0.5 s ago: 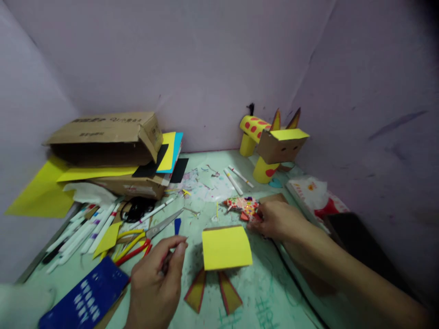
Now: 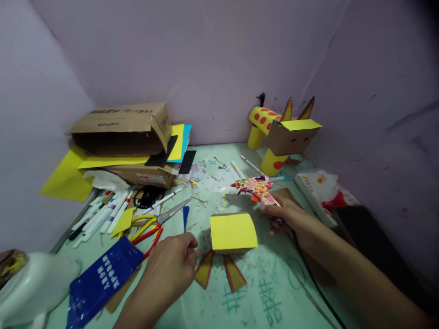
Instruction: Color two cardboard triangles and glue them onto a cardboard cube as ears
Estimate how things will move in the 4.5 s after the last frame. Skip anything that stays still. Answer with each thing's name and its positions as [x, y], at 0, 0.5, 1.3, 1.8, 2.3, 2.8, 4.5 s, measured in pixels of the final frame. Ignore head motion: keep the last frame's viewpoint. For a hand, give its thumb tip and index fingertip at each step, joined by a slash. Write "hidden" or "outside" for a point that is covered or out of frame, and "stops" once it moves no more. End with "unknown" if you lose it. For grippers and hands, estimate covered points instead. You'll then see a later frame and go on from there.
floral hot glue gun: [257, 190] [303, 190] [305, 200] [305, 199] [313, 197] [307, 209] [289, 213]
yellow cardboard triangle with red edges: [204, 271] [204, 271] [177, 219] [233, 182] [232, 183] [245, 204] [220, 195]
left hand: [192, 250]/[196, 254] [198, 254]/[198, 235] [174, 220]/[168, 233] [216, 189]/[213, 197] [213, 193]/[209, 203] [231, 203]/[233, 207] [217, 191]/[222, 194]
right hand: [257, 205]/[262, 206] [296, 214]/[290, 224] [292, 224]/[304, 237] [297, 220]/[288, 216] [304, 219]/[288, 212] [302, 230]/[279, 217] [302, 230]/[291, 222]

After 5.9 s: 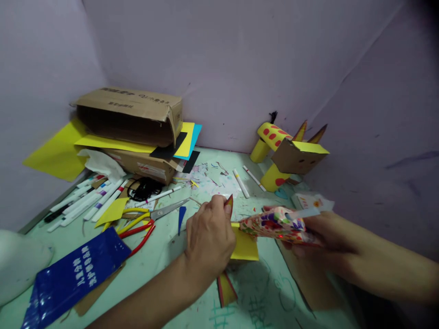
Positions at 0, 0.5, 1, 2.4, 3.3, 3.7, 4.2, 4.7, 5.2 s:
floral hot glue gun: hidden [290, 227] [313, 211] [275, 221] [272, 222] [270, 222] [273, 221] [276, 221] [282, 222]
yellow cardboard triangle with red edges: [229, 206] [229, 206] [229, 206] [253, 218] stops
left hand: [224, 207]/[226, 209] [224, 207]/[226, 209] [225, 204]/[227, 206] [250, 213]/[246, 216] [248, 216]/[246, 220] [247, 218]/[250, 223] [245, 217]/[251, 222] [248, 217]/[251, 223] [246, 217]/[248, 219]

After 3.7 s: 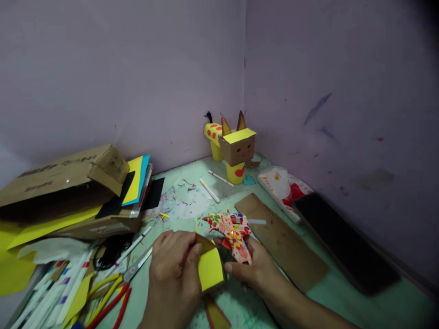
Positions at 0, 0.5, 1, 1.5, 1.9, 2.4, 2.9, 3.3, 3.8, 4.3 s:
left hand: [196, 245]/[202, 248] [195, 245]/[201, 246] [196, 244]/[201, 248] [196, 243]/[201, 243] [198, 245]/[203, 252] [198, 246]/[202, 256] stops
right hand: [223, 265]/[220, 234] [229, 245]/[232, 240] [244, 247]/[241, 226] [210, 298]/[209, 216] stops

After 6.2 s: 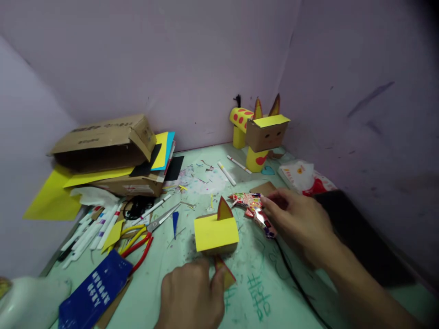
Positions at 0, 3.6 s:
yellow cardboard triangle with red edges: [226, 274] [178, 177]
left hand: [214, 265]/[208, 281] [168, 189]/[166, 200]

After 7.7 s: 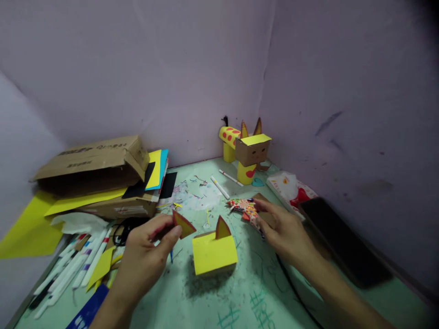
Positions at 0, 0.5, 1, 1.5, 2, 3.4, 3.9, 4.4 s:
yellow cardboard triangle with red edges: [182, 225] [192, 230] [197, 232] stops
left hand: [181, 227]/[187, 228] [190, 232]/[197, 236] [193, 234]/[198, 240] [193, 234]/[199, 239] [195, 235]/[200, 241] [196, 239]/[200, 243] [194, 237]/[191, 249] [193, 237]/[189, 249]
right hand: [256, 218]/[252, 204] [224, 279]/[223, 215] stops

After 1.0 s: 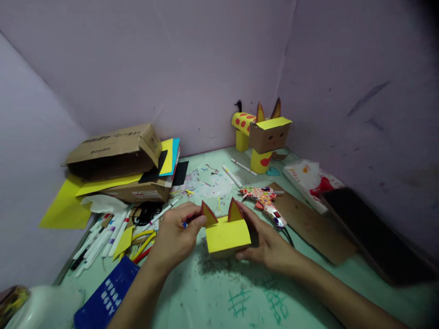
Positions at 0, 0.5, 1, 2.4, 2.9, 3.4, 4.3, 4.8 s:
yellow cardboard triangle with red edges: [209, 215] [210, 216] [211, 217] [211, 217] [210, 217] [211, 217] [199, 217] [199, 218]
left hand: [204, 216]/[210, 223] [205, 217]/[211, 222] [207, 217]/[212, 224] [208, 222]/[211, 226] [206, 220]/[203, 231] [205, 220]/[200, 231] [196, 219]/[194, 230] [196, 222]/[198, 231]

